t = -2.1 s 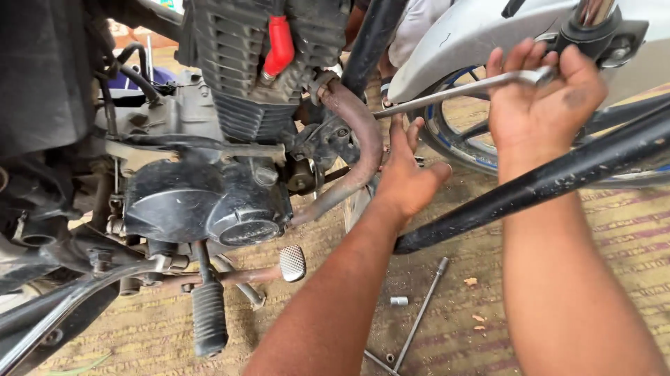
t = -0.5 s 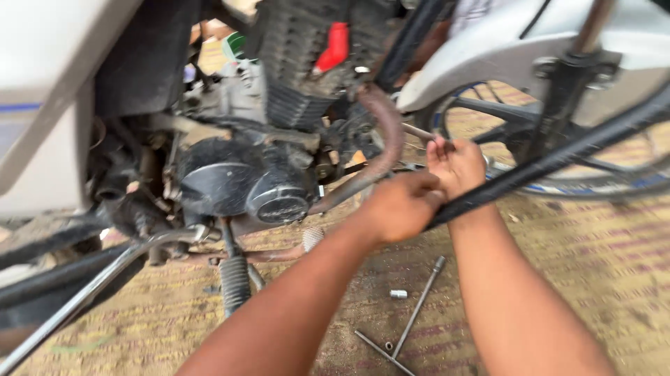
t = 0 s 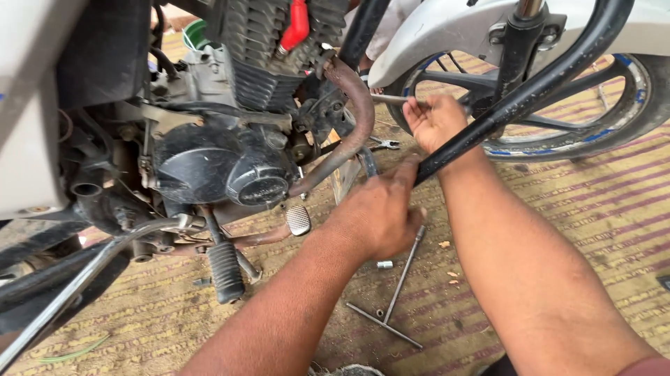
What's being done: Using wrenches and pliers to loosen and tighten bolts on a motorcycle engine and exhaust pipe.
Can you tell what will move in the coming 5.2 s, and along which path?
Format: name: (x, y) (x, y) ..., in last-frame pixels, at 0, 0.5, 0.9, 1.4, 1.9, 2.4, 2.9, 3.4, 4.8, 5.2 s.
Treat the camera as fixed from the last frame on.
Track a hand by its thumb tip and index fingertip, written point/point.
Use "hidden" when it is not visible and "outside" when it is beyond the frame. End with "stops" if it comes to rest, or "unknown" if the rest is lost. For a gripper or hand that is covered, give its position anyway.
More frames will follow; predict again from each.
silver ring wrench: (410, 101) (410, 100) (416, 93) (415, 91) (429, 75) (431, 75) (433, 65) stops
left hand: (418, 213)/(409, 155) (425, 209)/(398, 200) (420, 213)/(402, 200) (421, 211)/(391, 207) (426, 213)/(394, 206) (428, 210)/(395, 205) (426, 212)/(394, 208) (424, 212)/(395, 208) (424, 215)/(402, 206) (423, 215)/(400, 206)
right hand: (429, 97)/(423, 98) (433, 90)/(426, 92) (436, 81)/(428, 85) (436, 77)/(426, 80) (439, 63)/(432, 66) (441, 60)/(434, 65) (439, 49)/(432, 52) (438, 54)/(429, 60) stops

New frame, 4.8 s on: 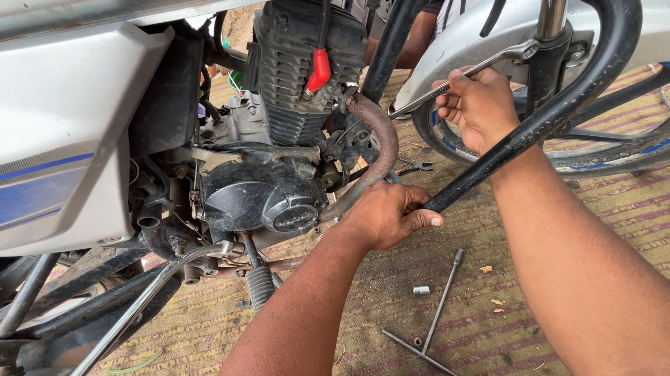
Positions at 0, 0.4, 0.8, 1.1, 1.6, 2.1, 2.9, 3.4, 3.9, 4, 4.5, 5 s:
silver ring wrench: (452, 84) (452, 83) (452, 82) (450, 79) (448, 79) (446, 66) (441, 59) (436, 57) (436, 55) (434, 55) (419, 62) (417, 64)
left hand: (444, 223)/(424, 215) (443, 223)/(423, 215) (443, 224)/(423, 216) (442, 224)/(422, 214) (440, 224)/(421, 212) (440, 224)/(420, 214) (437, 223)/(416, 214) (436, 223)/(416, 213) (436, 223)/(416, 214) (435, 222)/(416, 213) (430, 216)/(409, 206) (428, 214)/(409, 202)
right hand: (454, 71)/(448, 76) (453, 72)/(447, 77) (452, 70)/(443, 74) (450, 68)/(440, 71) (449, 68)/(438, 72) (441, 60)/(436, 58) (430, 54)/(427, 55) (424, 55)/(423, 55) (422, 55)/(420, 54) (421, 54)/(419, 54) (419, 48)/(414, 50) (419, 48)/(417, 50)

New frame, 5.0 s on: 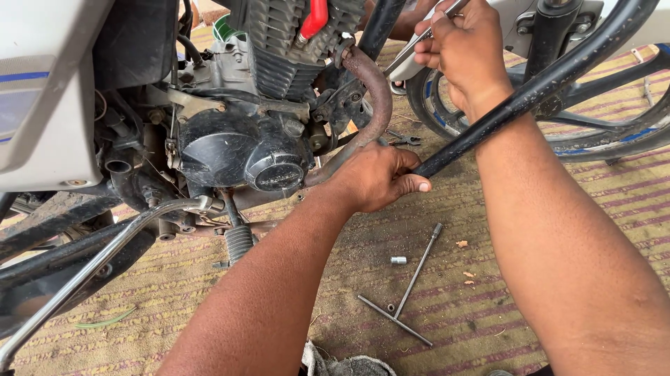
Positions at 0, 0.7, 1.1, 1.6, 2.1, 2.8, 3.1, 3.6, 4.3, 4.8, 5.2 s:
silver ring wrench: (432, 28) (435, 24) (439, 20) (438, 21) (451, 19) (459, 17) (456, 14) (461, 17) (419, 135) (416, 266) (416, 266)
right hand: (436, 10)/(434, 12) (435, 14)/(434, 8) (436, 11)/(435, 6) (432, 16)/(431, 12) (434, 22)/(428, 22) (439, 25)/(429, 27) (436, 23)/(428, 25) (441, 26)/(432, 26) (417, 134)/(421, 141) (376, 70)/(368, 83) (375, 75)/(367, 81)

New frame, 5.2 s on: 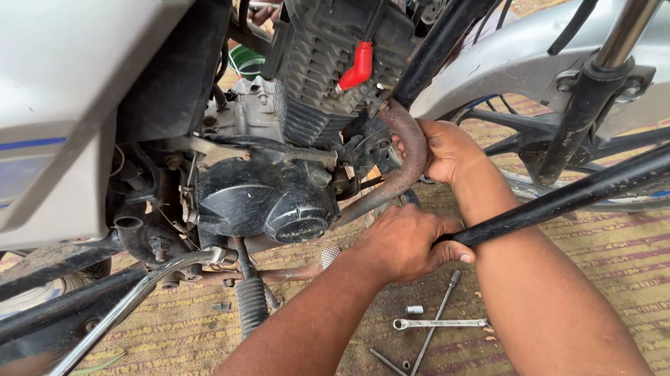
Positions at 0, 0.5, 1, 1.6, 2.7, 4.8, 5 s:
left hand: (475, 259)/(457, 238) (473, 258)/(457, 236) (471, 257)/(455, 235) (368, 206)/(369, 201) (431, 189)/(435, 200) (301, 351)/(296, 350) (373, 352)/(368, 340)
right hand: (406, 121)/(397, 127) (412, 121)/(397, 131) (410, 125)/(394, 135) (470, 194)/(465, 196) (534, 198)/(526, 202) outside outside

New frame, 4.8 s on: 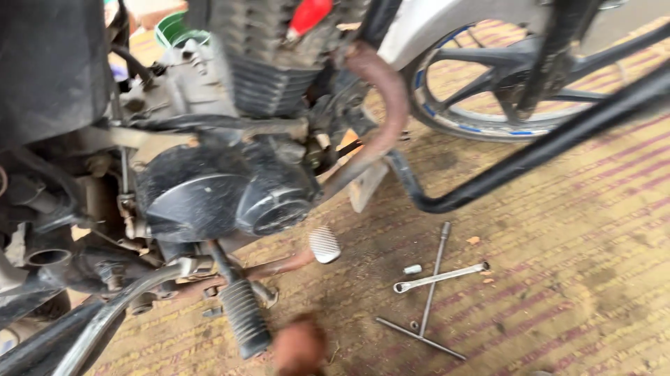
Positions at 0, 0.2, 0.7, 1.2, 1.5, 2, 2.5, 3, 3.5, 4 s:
left hand: (316, 327)/(311, 327) (388, 314)/(381, 303) (482, 264)/(514, 280) (377, 204)/(364, 216) (363, 228)/(363, 186) (350, 247)/(352, 217) (359, 258)/(354, 236) (369, 260)/(361, 238) stops
right hand: outside outside (567, 332)/(561, 267) (487, 353)/(482, 327) outside/(450, 344) (505, 306)/(559, 328) (529, 295)/(604, 300) (534, 290)/(547, 280) (537, 293)/(544, 276) (538, 293)/(541, 274)

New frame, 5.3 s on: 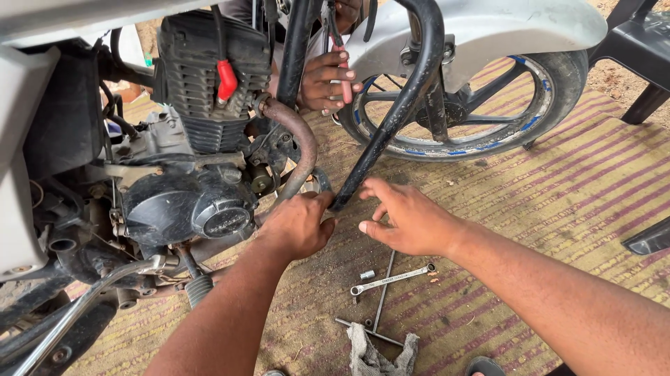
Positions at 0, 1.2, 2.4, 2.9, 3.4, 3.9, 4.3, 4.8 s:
left hand: (332, 223)/(329, 201) (233, 251)/(236, 231) (250, 246)/(253, 228) (243, 246)/(245, 231) stops
right hand: (363, 228)/(363, 185) (374, 251)/(374, 231) (422, 247)/(421, 230) stops

